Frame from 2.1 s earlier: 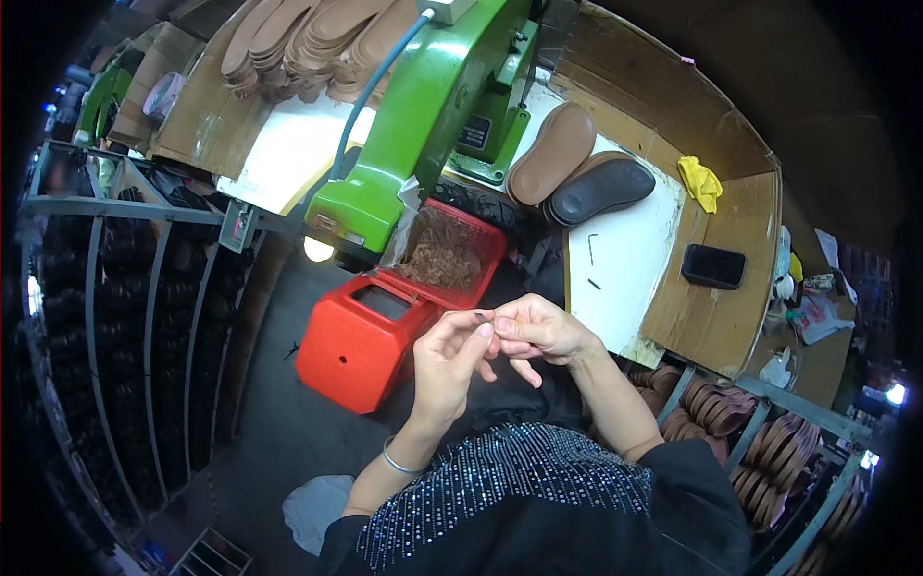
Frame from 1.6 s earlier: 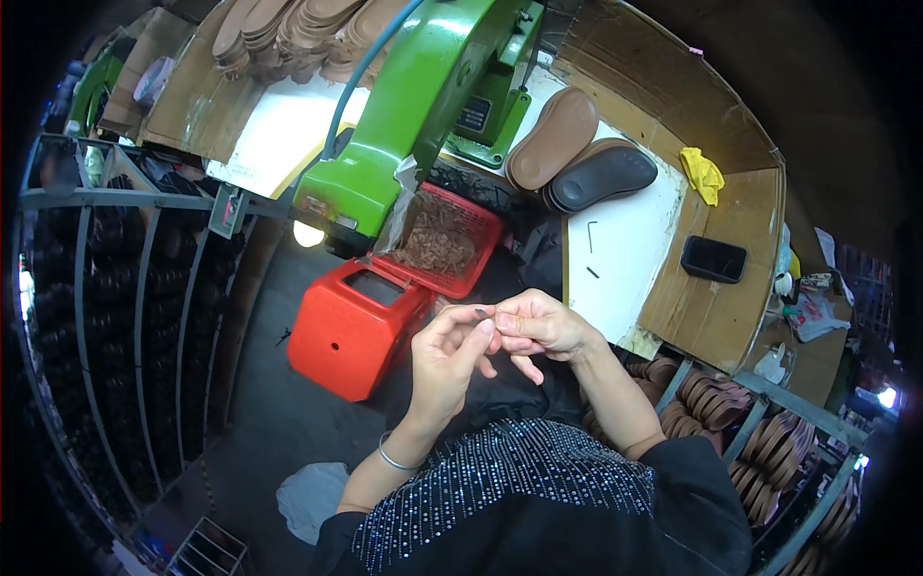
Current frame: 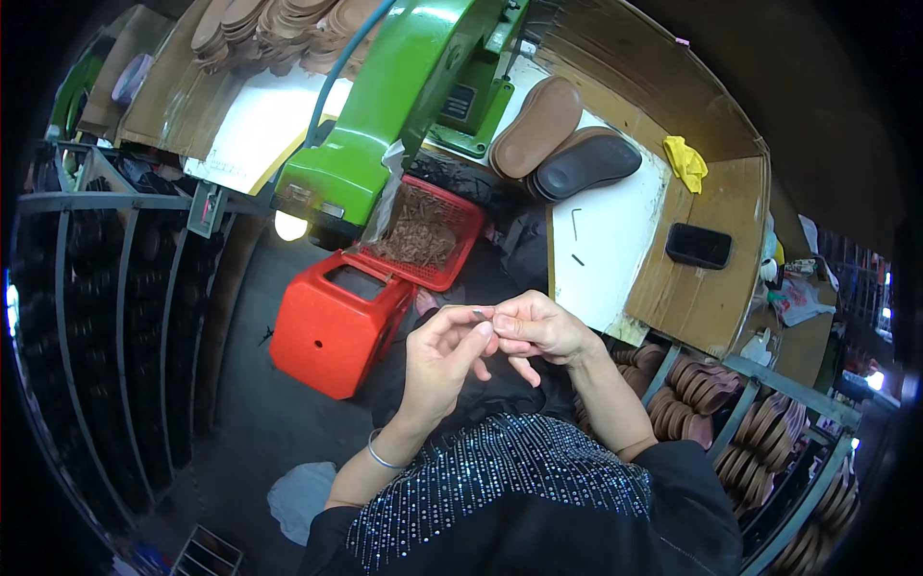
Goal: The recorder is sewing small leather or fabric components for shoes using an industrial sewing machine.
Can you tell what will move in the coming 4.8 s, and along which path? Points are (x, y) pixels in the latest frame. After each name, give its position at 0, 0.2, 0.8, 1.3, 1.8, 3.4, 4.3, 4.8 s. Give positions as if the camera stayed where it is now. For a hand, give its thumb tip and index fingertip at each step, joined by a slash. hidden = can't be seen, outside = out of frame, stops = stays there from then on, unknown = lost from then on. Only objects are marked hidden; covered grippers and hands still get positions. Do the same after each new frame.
small thin metal blade: (483, 317) (484, 308) (500, 222) outside outside stops
left hand: (487, 328)/(490, 312) (487, 319)/(492, 305) (502, 232)/(497, 207) (452, 109)/(428, 82) (335, 195)/(343, 235) (413, 86)/(407, 56) (360, 143)/(360, 154) (334, 208)/(348, 265)
right hand: (498, 317)/(490, 344) (500, 308)/(492, 340) (517, 217)/(511, 255) outside/(589, 2) outside stops

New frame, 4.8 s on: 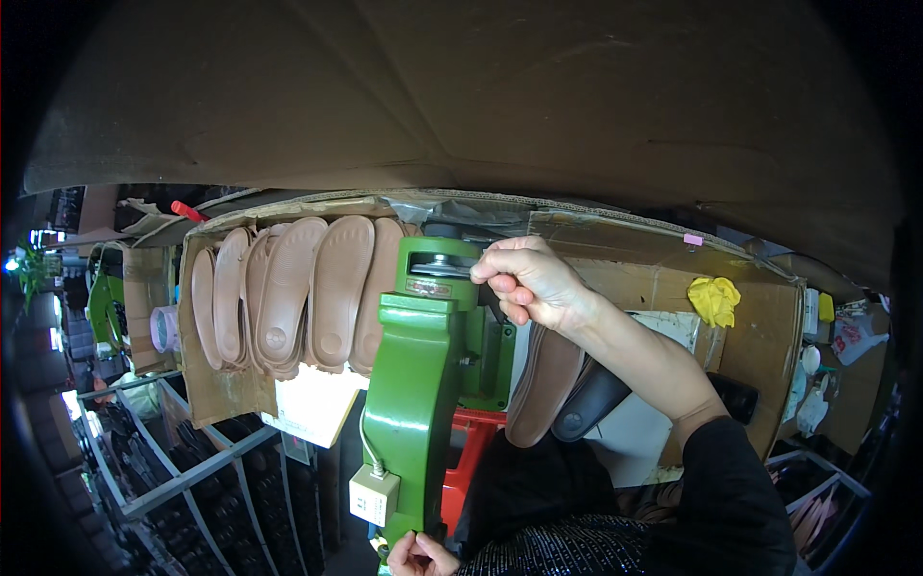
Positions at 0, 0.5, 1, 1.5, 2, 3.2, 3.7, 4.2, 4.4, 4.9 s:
small thin metal blade: (459, 271) (455, 270) (460, 271) (460, 271) (457, 269) (499, 541) (494, 563) (497, 558) stops
left hand: (405, 523)/(427, 557) (377, 527)/(404, 548) (384, 533)/(411, 545) (401, 530)/(404, 542) (416, 532)/(403, 532) (503, 546)/(501, 536) (498, 566)/(496, 561) (502, 561)/(503, 554) stops
right hand: (481, 270)/(488, 277) (475, 266)/(483, 275) (483, 271)/(495, 272) (481, 271)/(493, 274) (478, 269)/(488, 274) (514, 539)/(510, 548) (508, 559)/(504, 566) (512, 556)/(505, 559) stops

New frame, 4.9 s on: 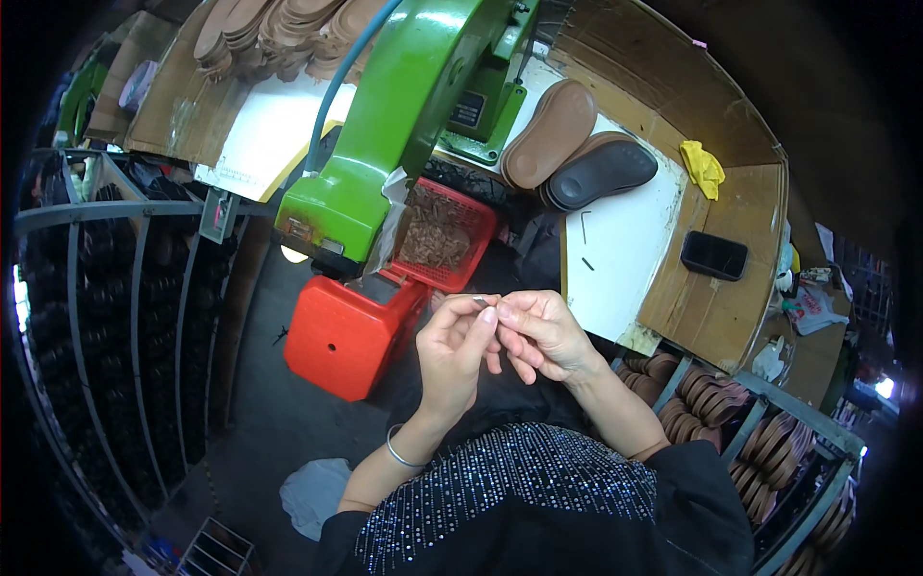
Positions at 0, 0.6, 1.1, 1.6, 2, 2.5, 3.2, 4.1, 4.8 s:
small thin metal blade: (485, 302) (476, 309) (618, 252) stops
small thin metal blade: (587, 264) (587, 264) (587, 264) (587, 264) (589, 264) (578, 186) (579, 77) outside outside
left hand: (491, 313)/(492, 303) (484, 320)/(485, 310) (472, 340)/(471, 322) (481, 329)/(481, 317) (506, 304)/(508, 292) (535, 202)/(547, 207) (559, 109)/(554, 101) (425, 89)/(438, 121) (428, 104)/(410, 105)
right hand: (507, 306)/(484, 314) (500, 310)/(476, 320) (614, 259)/(610, 261) (583, 266)/(593, 264) (582, 269)/(586, 270) (578, 196)/(564, 179) (572, 110)/(563, 106) outside outside

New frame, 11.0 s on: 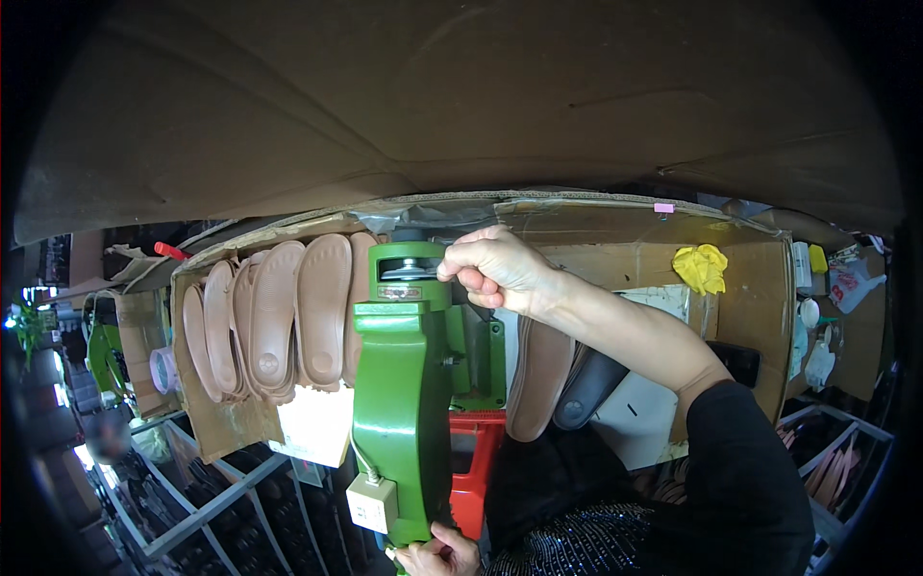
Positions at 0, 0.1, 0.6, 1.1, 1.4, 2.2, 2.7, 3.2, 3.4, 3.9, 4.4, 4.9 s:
small thin metal blade: (428, 274) (428, 275) (427, 274) (430, 275) (429, 275) (419, 275) (494, 409) (494, 518) (488, 526) (476, 535) stops
left hand: (433, 518)/(442, 545) (434, 520)/(442, 547) (438, 519)/(448, 547) (433, 520)/(446, 548) (435, 519)/(445, 545) (430, 522)/(443, 542) (435, 525)/(444, 542) (502, 524)/(493, 515) (496, 531)/(489, 522) (484, 541)/(478, 534) (476, 540)/(474, 535) (477, 539)/(474, 535)
right hand: (448, 269)/(456, 272) (449, 269)/(457, 272) (444, 263)/(449, 274) (448, 268)/(459, 272) (449, 269)/(457, 272) (438, 263)/(440, 275) (507, 416)/(497, 425) (508, 516)/(508, 526) (502, 526)/(504, 535) (492, 534)/(493, 544) (489, 537)/(473, 538) unknown

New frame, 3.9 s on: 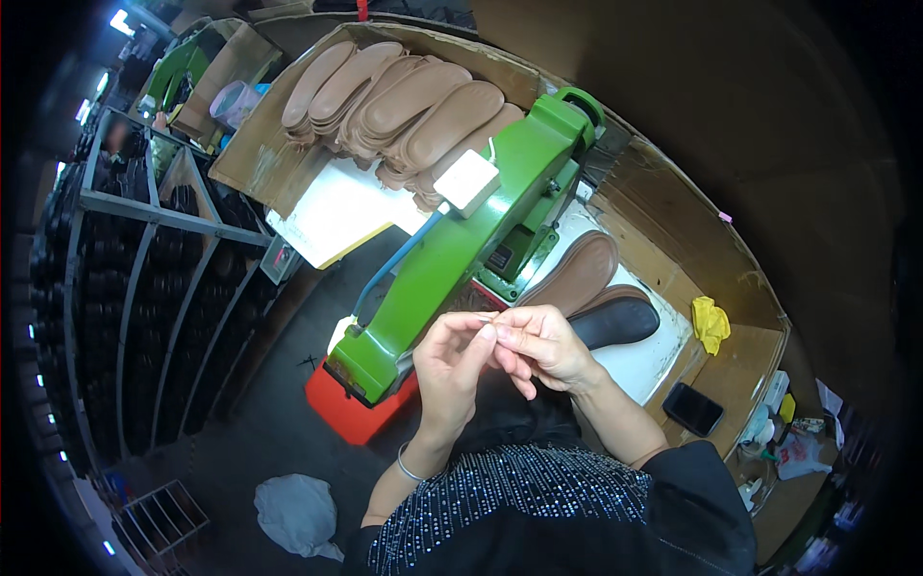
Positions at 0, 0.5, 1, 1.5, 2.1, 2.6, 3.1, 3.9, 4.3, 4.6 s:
small thin metal blade: (486, 320) (477, 324) (479, 321) (535, 248) (585, 128) stops
left hand: (488, 331)/(486, 322) (475, 332)/(475, 327) (478, 330)/(478, 325) (443, 313)/(421, 287) (398, 289)/(390, 287) (401, 289)/(394, 286) (409, 280)/(406, 284) (406, 287)/(401, 279) (406, 287)/(400, 280) unknown
right hand: (504, 325)/(490, 345) (495, 331)/(470, 332) unknown

